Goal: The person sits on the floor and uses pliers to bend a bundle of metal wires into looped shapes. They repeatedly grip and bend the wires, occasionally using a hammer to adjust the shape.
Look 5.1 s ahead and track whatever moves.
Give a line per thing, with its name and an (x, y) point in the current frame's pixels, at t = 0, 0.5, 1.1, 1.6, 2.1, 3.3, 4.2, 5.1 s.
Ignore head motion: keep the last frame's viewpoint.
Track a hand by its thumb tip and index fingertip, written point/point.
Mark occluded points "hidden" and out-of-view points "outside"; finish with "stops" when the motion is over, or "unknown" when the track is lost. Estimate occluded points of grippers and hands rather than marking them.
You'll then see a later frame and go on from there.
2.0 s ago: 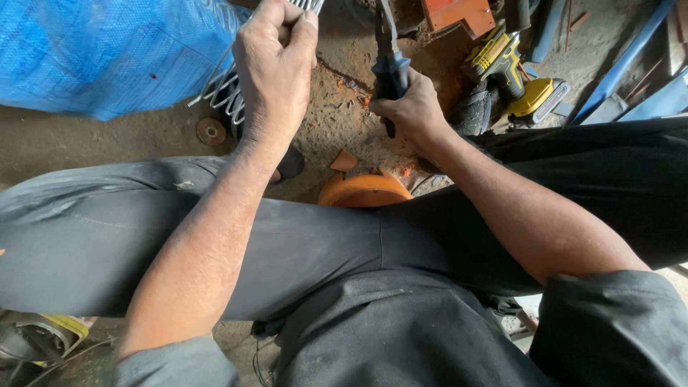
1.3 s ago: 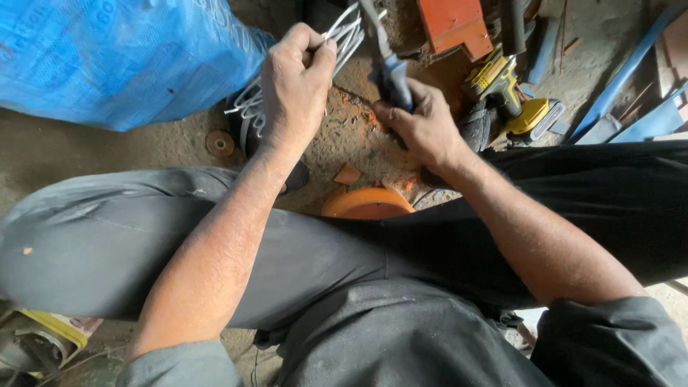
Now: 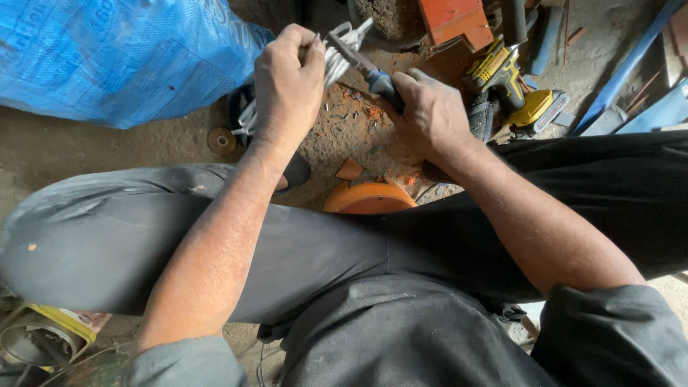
bundle of silver wires: (320, 69) (324, 103) (362, 82) (346, 53) (392, 62) (382, 60) (295, 60) (329, 55)
blue-handled pliers: (376, 78) (379, 85) (407, 54) (416, 55) (463, 42) (456, 45) (401, 71) (381, 71)
left hand: (322, 45)/(321, 53) (343, 69)/(340, 67) (365, 85)/(366, 84) (366, 87)/(378, 80) (386, 87)/(392, 96) (391, 87)/(393, 102) (327, 46)/(331, 64) (330, 40)/(332, 64)
right hand: (378, 102)/(392, 91) (403, 93)/(401, 85) (378, 96)/(392, 78) (384, 93)/(396, 82) (409, 79)/(412, 71) (408, 84)/(412, 67) (386, 110)/(394, 99) (374, 108)/(377, 102)

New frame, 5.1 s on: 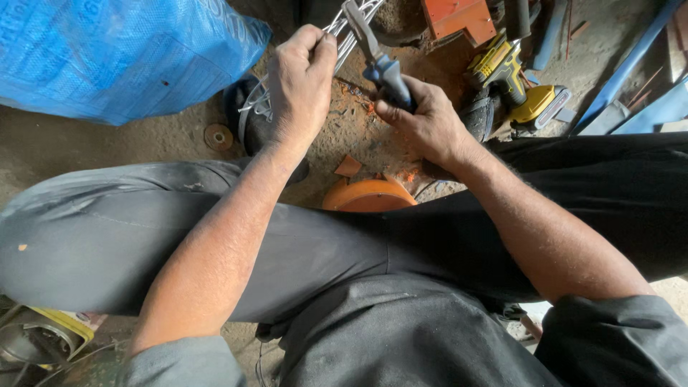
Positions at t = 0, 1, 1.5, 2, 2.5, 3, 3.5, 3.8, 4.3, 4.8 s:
bundle of silver wires: (328, 52) (338, 57) (301, 49) (318, 53) (344, 53) (355, 58) (389, 57) (393, 55) (392, 54) (375, 66)
blue-handled pliers: (382, 68) (377, 70) (397, 67) (390, 78) (405, 53) (416, 42) (457, 39) (461, 43) (464, 42) (444, 41)
left hand: (329, 36)/(331, 61) (346, 47)/(345, 66) (341, 54)/(335, 42) (350, 64)/(345, 66) (362, 78)/(362, 79) (370, 86)/(380, 79) (387, 84)/(393, 91) (393, 88)/(398, 92) (397, 86)/(395, 102) (369, 78)/(367, 96)
right hand: (374, 106)/(377, 100) (374, 102)/(378, 93) (404, 90)/(415, 74) (415, 83)/(414, 83) (389, 89)/(405, 58) (389, 88)/(403, 74) (409, 77)/(406, 71) (414, 77)/(409, 70) (418, 77)/(408, 73) (400, 85)/(404, 78)

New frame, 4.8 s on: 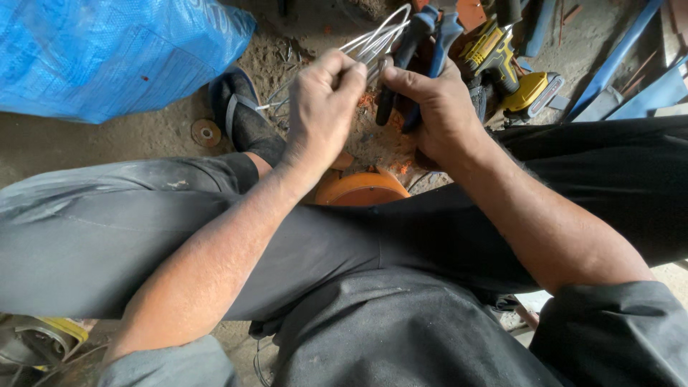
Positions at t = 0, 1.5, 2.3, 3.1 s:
bundle of silver wires: (363, 54) (315, 54) (321, 75) hidden
blue-handled pliers: (434, 26) (354, 74) (352, 81) (361, 94)
left hand: (357, 67)/(355, 86) (323, 46)/(322, 64) (321, 58)/(322, 71) unknown
right hand: (389, 74)/(394, 66) (351, 108)/(359, 105) (352, 112)/(360, 114) (361, 114)/(367, 106)

